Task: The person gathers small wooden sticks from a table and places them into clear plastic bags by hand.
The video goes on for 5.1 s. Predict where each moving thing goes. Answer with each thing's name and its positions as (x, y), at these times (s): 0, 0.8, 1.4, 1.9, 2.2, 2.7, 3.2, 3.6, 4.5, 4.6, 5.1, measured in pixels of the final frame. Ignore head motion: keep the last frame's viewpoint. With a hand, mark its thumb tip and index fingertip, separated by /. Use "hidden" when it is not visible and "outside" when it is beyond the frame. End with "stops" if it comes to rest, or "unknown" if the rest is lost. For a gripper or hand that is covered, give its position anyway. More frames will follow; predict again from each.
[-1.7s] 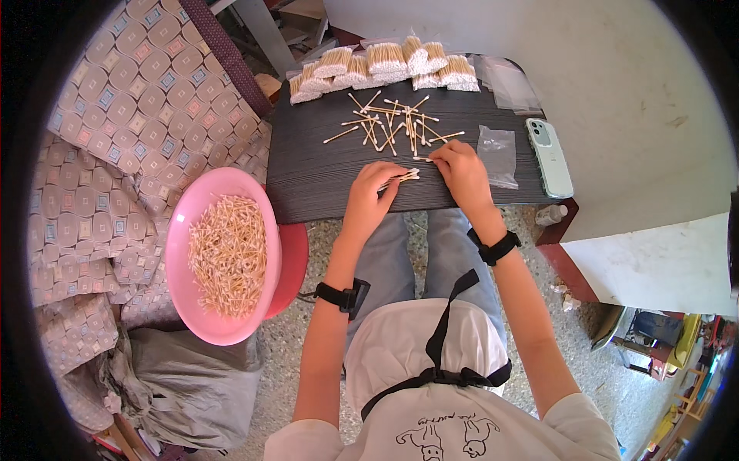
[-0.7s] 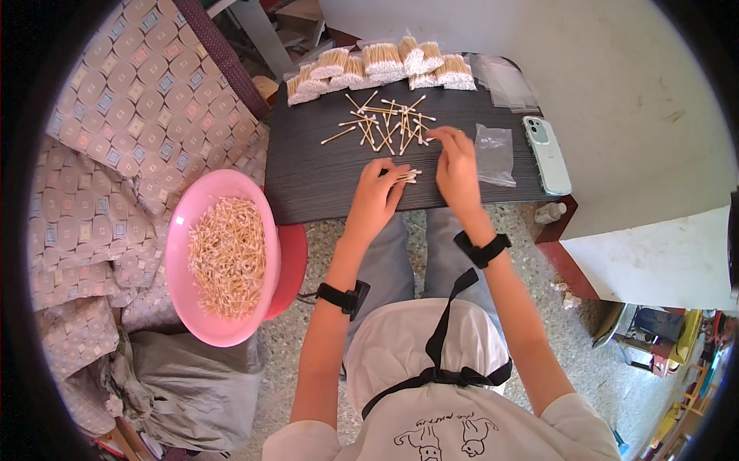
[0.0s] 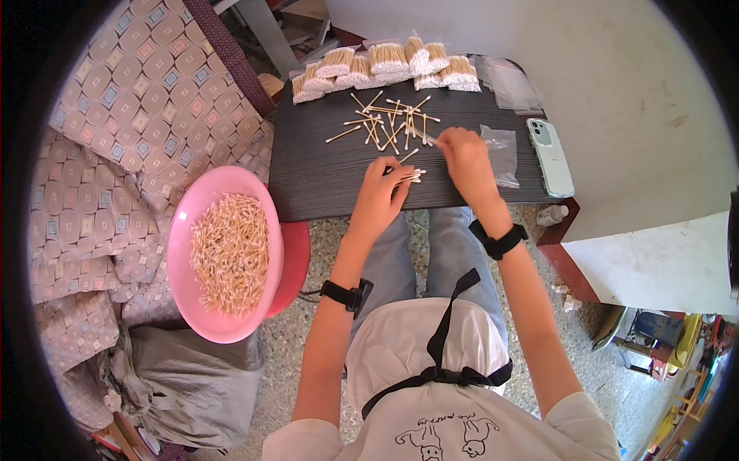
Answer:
bunch of wooden cotton swabs: (409, 176) (403, 176) (405, 180) (403, 181) (408, 178) (405, 180) (405, 181) (416, 204) (451, 240) (465, 232) (506, 208)
left hand: (407, 184)/(412, 168) (407, 183)/(404, 165) (392, 152)/(397, 142) (375, 155)/(382, 141) (404, 192)/(405, 167) (400, 190)/(401, 174) (401, 186)/(394, 181) (414, 210)/(404, 205) (445, 206)/(470, 205) (468, 214)/(480, 208) (480, 188)/(482, 165)
right hand: (446, 143)/(447, 142) (425, 175)/(409, 155) (410, 167)/(397, 157) (412, 167)/(408, 153) (416, 189)/(411, 161) (420, 188)/(413, 173) (423, 191)/(412, 175) (431, 212)/(426, 200) (455, 251)/(458, 246) (464, 253)/(466, 249) (512, 217)/(506, 225)

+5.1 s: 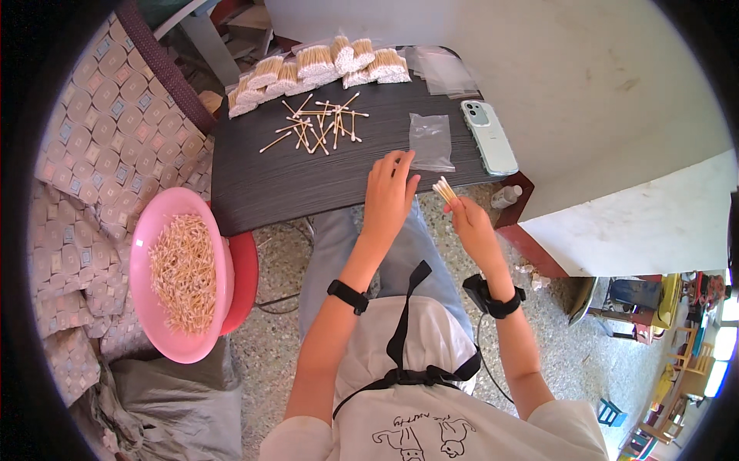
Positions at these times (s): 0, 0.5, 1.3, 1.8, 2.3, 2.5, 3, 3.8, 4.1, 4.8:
small clear plastic bag: (431, 142) (426, 146) (404, 160) (406, 181) (406, 215) (406, 218) (400, 211) (404, 227) stops
bunch of wooden cotton swabs: (447, 194) (436, 188) (432, 186) (421, 191) (414, 200) (410, 203) (402, 214) (409, 237) (404, 237) (403, 243)
left hand: (416, 177)/(415, 153) (418, 173)/(415, 170) (418, 188)/(415, 183) (412, 212)/(409, 192) (404, 217)/(397, 206) (404, 219)/(397, 204) (400, 200)/(391, 193) (405, 221)/(403, 219) (403, 217)/(401, 218) (400, 237)/(399, 227)
right hand: (453, 202)/(450, 211) (442, 192)/(430, 207) (438, 195)/(436, 197) (432, 202)/(438, 191) (417, 225)/(415, 202) (416, 229)/(406, 197) (405, 222)/(405, 187) (422, 216)/(427, 209) stops

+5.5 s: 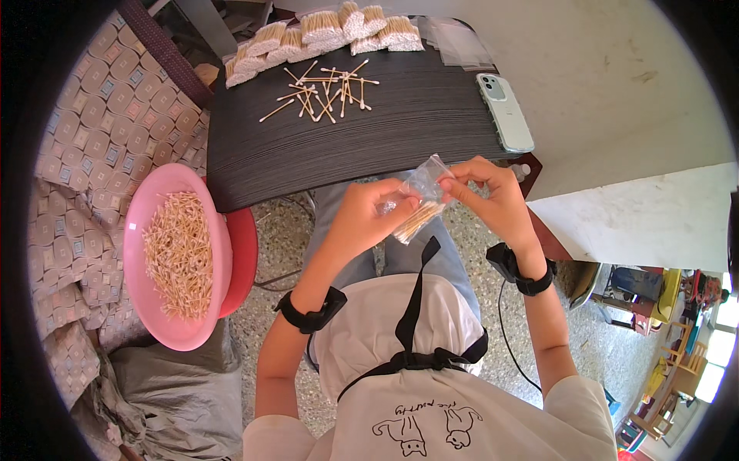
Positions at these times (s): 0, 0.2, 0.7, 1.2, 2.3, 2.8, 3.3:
small clear plastic bag: (420, 198) (419, 197) (416, 199) (418, 196) (430, 195) (453, 106) (457, 109)
bunch of wooden cotton swabs: (417, 221) (415, 221) (412, 219) (415, 215) (422, 210) (439, 109) (440, 108)
left hand: (413, 205)/(414, 201) (413, 201)/(414, 198) (412, 199)/(413, 196) (404, 204)/(400, 192) (403, 183)/(402, 173) (370, 163)/(377, 161) (329, 136)/(300, 104)
right hand: (445, 188)/(444, 180) (446, 187)/(442, 181) (442, 191)/(438, 187) (441, 194)/(445, 187) (441, 193)/(443, 175) (460, 106)/(474, 104) (386, 132)/(392, 92)

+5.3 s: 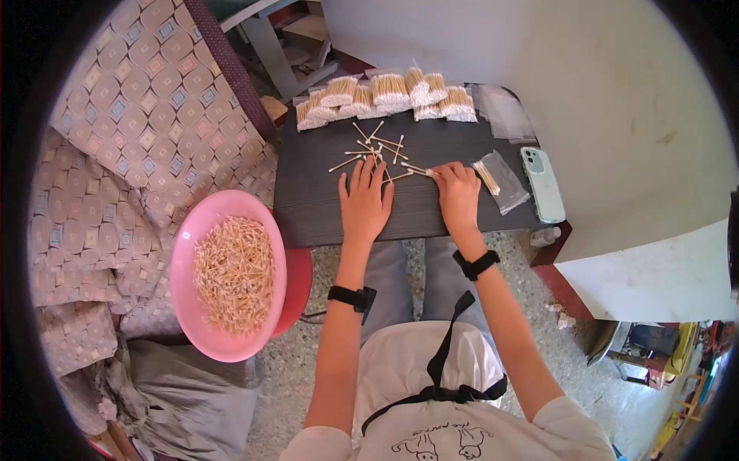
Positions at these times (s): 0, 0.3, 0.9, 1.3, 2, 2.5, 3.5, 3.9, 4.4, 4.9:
bunch of wooden cotton swabs: (419, 171) (431, 182) (417, 184) (414, 184) (416, 190) (418, 195) stops
left hand: (391, 185)/(381, 164) (394, 186)/(397, 164) (387, 185)/(384, 175) (369, 175)/(369, 163) (417, 198)/(406, 170) (410, 199)/(416, 184) (410, 197)/(412, 186) stops
right hand: (434, 176)/(435, 171) (451, 187)/(450, 182) (434, 187)/(432, 180) (434, 188)/(432, 181) (423, 206)/(407, 184) (427, 197)/(424, 183) (432, 190)/(430, 185) (435, 188)/(434, 185) (446, 183)/(442, 178) (441, 184)/(436, 180)

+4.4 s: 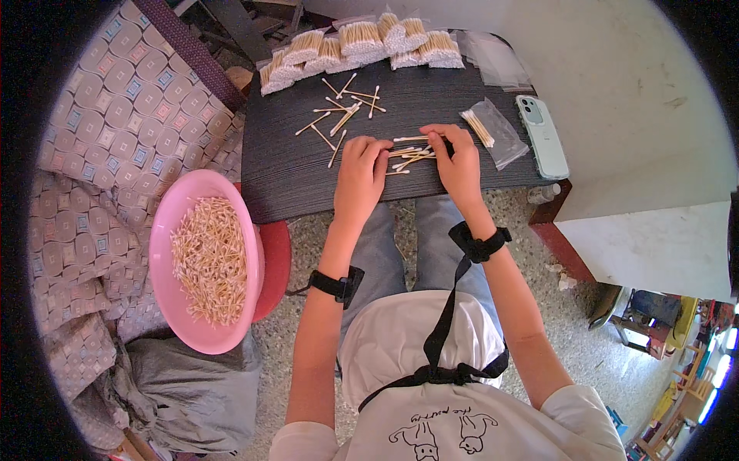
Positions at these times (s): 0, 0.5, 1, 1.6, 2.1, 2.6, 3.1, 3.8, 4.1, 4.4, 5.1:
bunch of wooden cotton swabs: (409, 154) (404, 153) (405, 153) (401, 153) (395, 154) (399, 155) (405, 155) (404, 160) (402, 161) (405, 162) (432, 229)
left hand: (387, 153)/(388, 144) (385, 153)/(387, 141) (399, 163)/(396, 143) (391, 124)/(392, 117) (359, 123)/(373, 119) (374, 118)/(387, 114) (392, 125)/(400, 119) (393, 168)/(394, 153) (393, 164)/(386, 158) (398, 166)/(389, 162) (428, 238)/(418, 232)
right hand: (431, 136)/(426, 132) (425, 138)/(420, 134) (418, 150)/(412, 130) (406, 136)/(398, 110) (403, 148)/(400, 116) (399, 145)/(389, 129) (406, 138)/(402, 126) (419, 167)/(414, 158) (417, 169)/(413, 159) (420, 167)/(415, 157) (439, 239)/(445, 229)

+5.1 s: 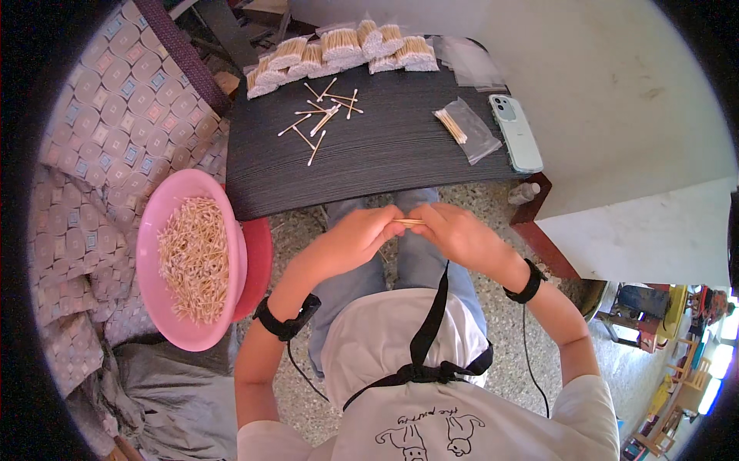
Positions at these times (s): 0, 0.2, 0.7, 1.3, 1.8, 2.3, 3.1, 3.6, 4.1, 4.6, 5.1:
small clear plastic bag: (468, 130) (468, 130) (468, 130) (465, 128) (429, 139) (428, 140) (422, 144) (414, 143) (411, 146) stops
bunch of wooden cotton swabs: (451, 127) (451, 127) (451, 127) (453, 126) (413, 148) (406, 146) (392, 151) stops
bunch of wooden cotton swabs: (408, 221) (410, 228) (444, 223) (473, 126) (428, 145) (477, 166) (453, 170) (431, 159) (408, 149) (404, 148) (402, 146)
left hand: (403, 230)/(395, 226) (406, 231)/(398, 230) (438, 222)/(431, 224) (432, 210)/(436, 205) (427, 193)/(428, 185) (457, 175)/(454, 159) (440, 165)/(435, 160) (435, 162)/(430, 157) (437, 169)/(430, 162) (430, 171)/(427, 165) (432, 171)/(426, 166)
right hand: (414, 230)/(420, 221) (412, 240)/(423, 229) (445, 237)/(455, 232) (476, 130)/(485, 137) (435, 153)/(444, 155) (488, 173)/(493, 184) (462, 175)/(466, 184) (442, 169)/(446, 168) (439, 161)/(442, 119) (442, 172)/(440, 144) (435, 168)/(435, 153)

